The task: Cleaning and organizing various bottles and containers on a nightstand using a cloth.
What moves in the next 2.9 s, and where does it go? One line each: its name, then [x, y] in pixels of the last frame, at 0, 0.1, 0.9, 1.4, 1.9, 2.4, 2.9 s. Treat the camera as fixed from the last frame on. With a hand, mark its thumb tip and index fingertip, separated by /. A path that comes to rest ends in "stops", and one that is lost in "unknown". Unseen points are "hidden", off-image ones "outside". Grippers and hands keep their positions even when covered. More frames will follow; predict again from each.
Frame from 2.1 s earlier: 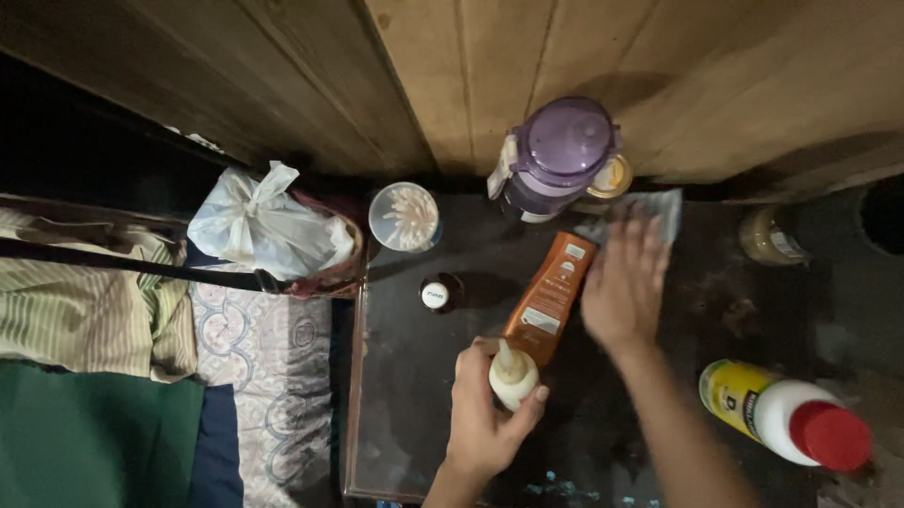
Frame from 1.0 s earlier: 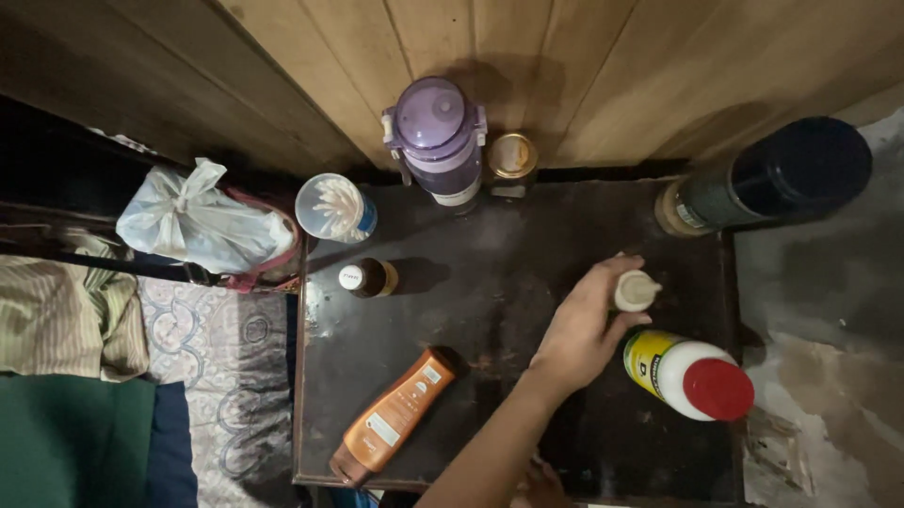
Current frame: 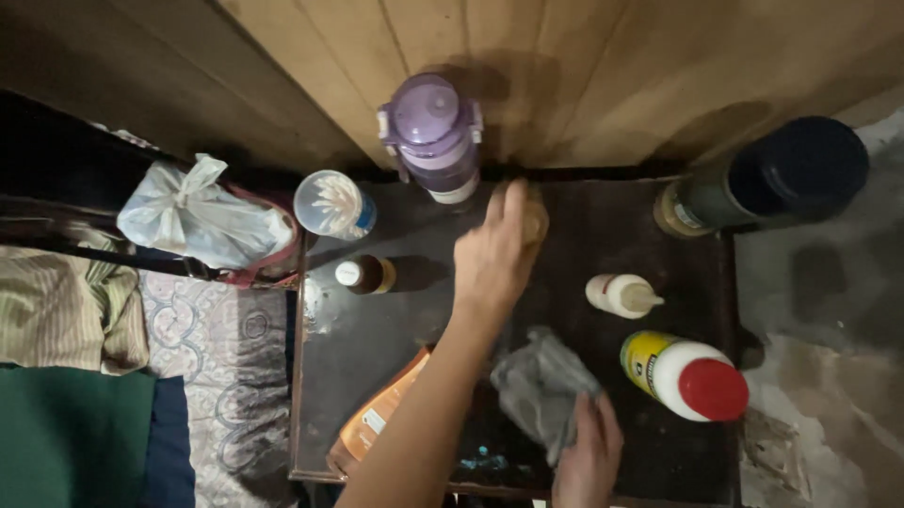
striped grey cleaning cloth: [544, 388] [547, 352] [500, 208] [457, 336] [449, 384] [505, 236] [450, 252]
glass jar with gold lid: [528, 219] [501, 249] [442, 336] [562, 270] [600, 271] stops
purple water bottle: [434, 137] [434, 137] [434, 137] [434, 137] [434, 137] [419, 124] [378, 128]
left hand: [532, 230]/[514, 190] [515, 262]/[482, 216] [439, 349]/[393, 296] [551, 298]/[513, 246] [569, 295]/[497, 228] [452, 161]/[382, 120] [417, 165]/[334, 115]
right hand: [582, 412]/[584, 396] [589, 378]/[592, 378] [490, 202]/[507, 161] [473, 403]/[483, 354] [447, 427]/[461, 376] [483, 249]/[506, 220] [443, 237]/[412, 218]

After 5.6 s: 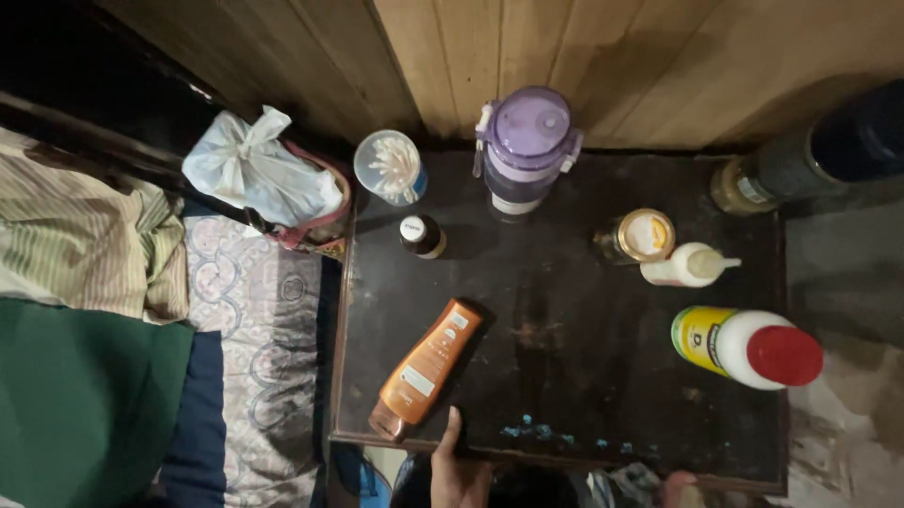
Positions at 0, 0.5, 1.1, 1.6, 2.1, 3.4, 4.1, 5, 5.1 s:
striped grey cleaning cloth: hidden hidden [608, 503] [531, 419] [511, 314] hidden hidden hidden hidden
small white nozzle bottle: [686, 265] [686, 265] [686, 265] [686, 265] [686, 265] hidden [639, 201] [631, 152] [631, 152]
clear cotton swab tub: [390, 168] [390, 168] [390, 168] [390, 168] [390, 168] [390, 168] [425, 154] [449, 149] [449, 149]
left hand: [451, 414]/[476, 394] [442, 434]/[470, 412] [439, 447]/[466, 443] [494, 393]/[506, 372] [526, 273]/[459, 219] [446, 184]/[403, 149] [427, 174]/[387, 103] [508, 293]/[472, 242] [538, 326]/[509, 286]

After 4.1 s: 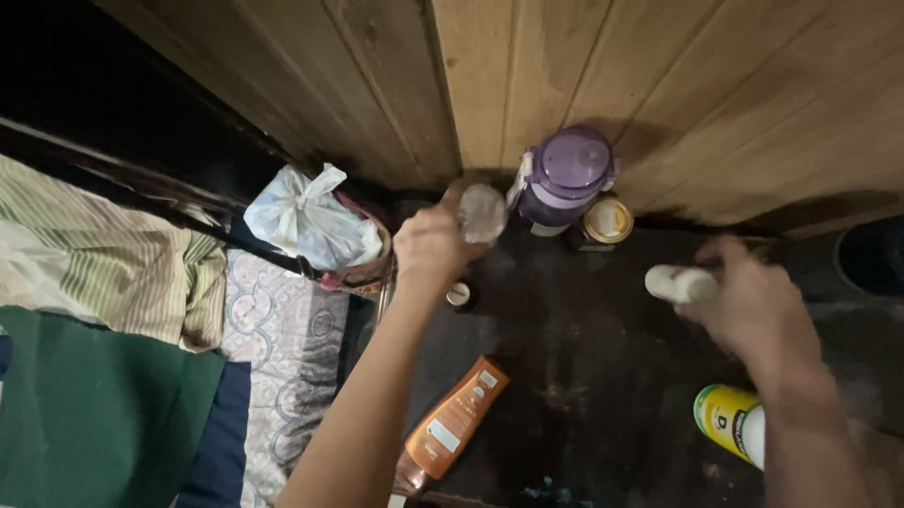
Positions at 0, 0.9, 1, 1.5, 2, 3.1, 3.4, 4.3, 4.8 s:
striped grey cleaning cloth: hidden hidden hidden hidden hidden [580, 386] [617, 338] [576, 430] [524, 484]
small white nozzle bottle: [681, 285] [678, 239] [678, 239] [678, 239] [678, 239] [678, 239] [689, 239] [539, 406] [539, 434]
clear cotton swab tub: [480, 214] [503, 212] stops
white and yellow bottle with red cap: [734, 423] [734, 423] [772, 447] [752, 304] [723, 270] stops
left hand: [487, 247]/[460, 180] [563, 390]/[535, 339] [583, 418]/[559, 374] [624, 404]/[601, 361] [558, 420]/[529, 388] [572, 389]/[546, 345] [598, 344]/[577, 317] [567, 500]/[537, 379] outside/[503, 440]
right hand: [682, 309]/[696, 267] [762, 405]/[816, 345] [779, 481]/[830, 408] [762, 353]/[806, 279] [865, 309]/outside [869, 273]/outside [730, 240]/[747, 230] [601, 418]/[597, 408] [520, 472]/[535, 421]

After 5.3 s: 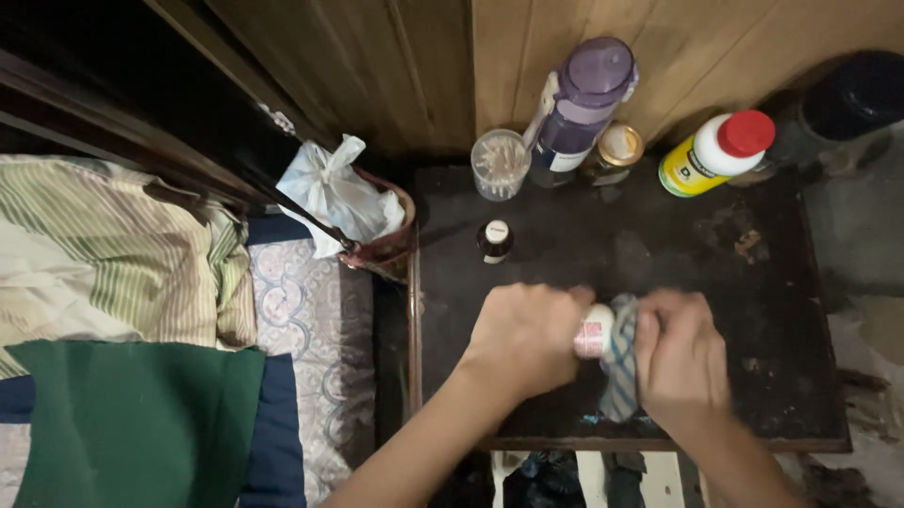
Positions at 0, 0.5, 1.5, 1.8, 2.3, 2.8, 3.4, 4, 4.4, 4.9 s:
striped grey cleaning cloth: [621, 360] [624, 357] [648, 404] [666, 423] [626, 356] [654, 396] [655, 449] [648, 406] [678, 473] [706, 347]
small white nozzle bottle: [593, 332] [589, 340] [579, 432] [617, 380] [604, 338] [613, 364] [621, 400] [629, 381] [622, 368] [676, 414]
left hand: [569, 340]/[578, 313] [582, 386]/[570, 355] [604, 432]/[609, 373] [633, 425]/[590, 342] [585, 332]/[565, 330] [633, 389]/[602, 316] [616, 422]/[581, 301] [597, 357]/[646, 340] [565, 351]/[647, 365] [721, 411]/[663, 398]
right hand: [647, 310]/[658, 302] [631, 333]/[629, 319] [625, 395]/[621, 314] [644, 318]/[647, 295] [699, 316]/[705, 318] [703, 332]/[673, 300] [649, 366]/[639, 361] [674, 451]/[657, 434] [612, 449]/[618, 411] [747, 373]/[736, 365]

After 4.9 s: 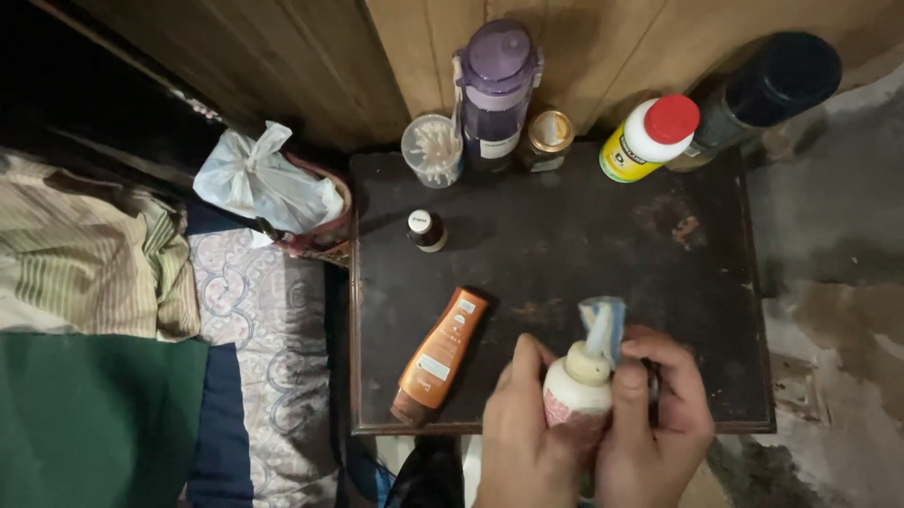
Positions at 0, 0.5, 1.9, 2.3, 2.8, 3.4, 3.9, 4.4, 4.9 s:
striped grey cleaning cloth: [605, 327] [550, 419] [541, 338] [539, 452] [627, 319] [604, 187] [595, 187] [510, 282] [449, 349]
small white nozzle bottle: [578, 395] [548, 363] [542, 410] [525, 357] [585, 252] [601, 147] [597, 137] [608, 131] [608, 131]
small brown bottle with white cap: [425, 230] [425, 230] [425, 230] [425, 230] [425, 230] [425, 230] [390, 205] [372, 160] [425, 136]
orange lotion bottle: [439, 356] [439, 356] [439, 356] [439, 356] [439, 356] [439, 356] [439, 356] [439, 356] [429, 312]
left hand: [603, 390]/[560, 379] [479, 349]/[548, 324] [502, 335]/[566, 332] [477, 296]/[546, 314] [544, 194]/[589, 214] [516, 207]/[477, 194] [422, 189]/[386, 175] [390, 159]/[358, 141] [339, 338]/[336, 329]
right hand: [640, 352]/[631, 345] [573, 431]/[572, 440] [552, 393]/[557, 351] [582, 434]/[559, 439] [628, 281]/[628, 259] [584, 158]/[612, 147] [580, 153]/[613, 154] [504, 263]/[491, 250] [446, 296]/[426, 265]

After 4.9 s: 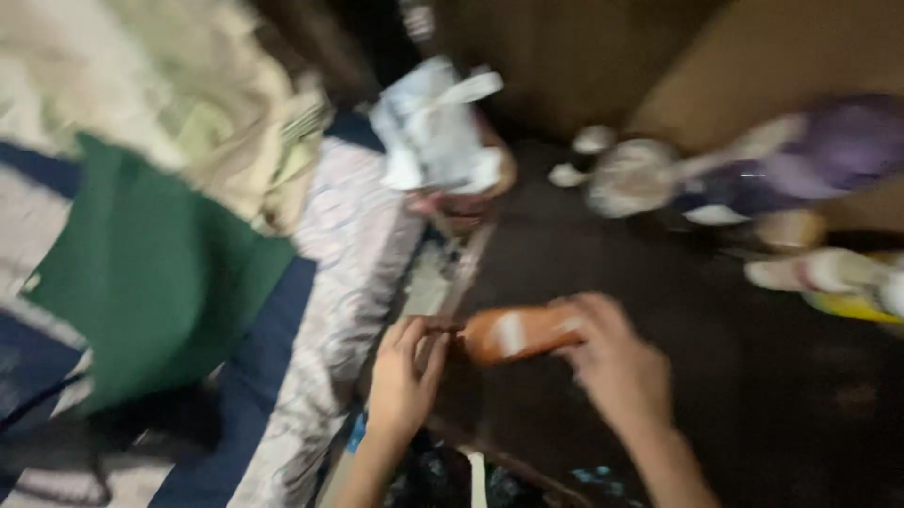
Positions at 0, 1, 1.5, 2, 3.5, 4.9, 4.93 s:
striped grey cleaning cloth: [537, 408] [338, 467] hidden hidden hidden [598, 410] [589, 400]
orange lotion bottle: [516, 333] [571, 281] [571, 281] [571, 281] [418, 339] [593, 314] [589, 305]
green felt mat: [155, 275] [196, 304] [443, 311] [656, 462] [674, 367] [694, 344] [694, 344]
left hand: [441, 340]/[441, 327] [94, 385]/[111, 392] outside outside [478, 363]/[422, 339] [259, 344]/[263, 337] [243, 332]/[250, 326]
right hand: [564, 353]/[561, 310] [314, 456]/[319, 441] unknown

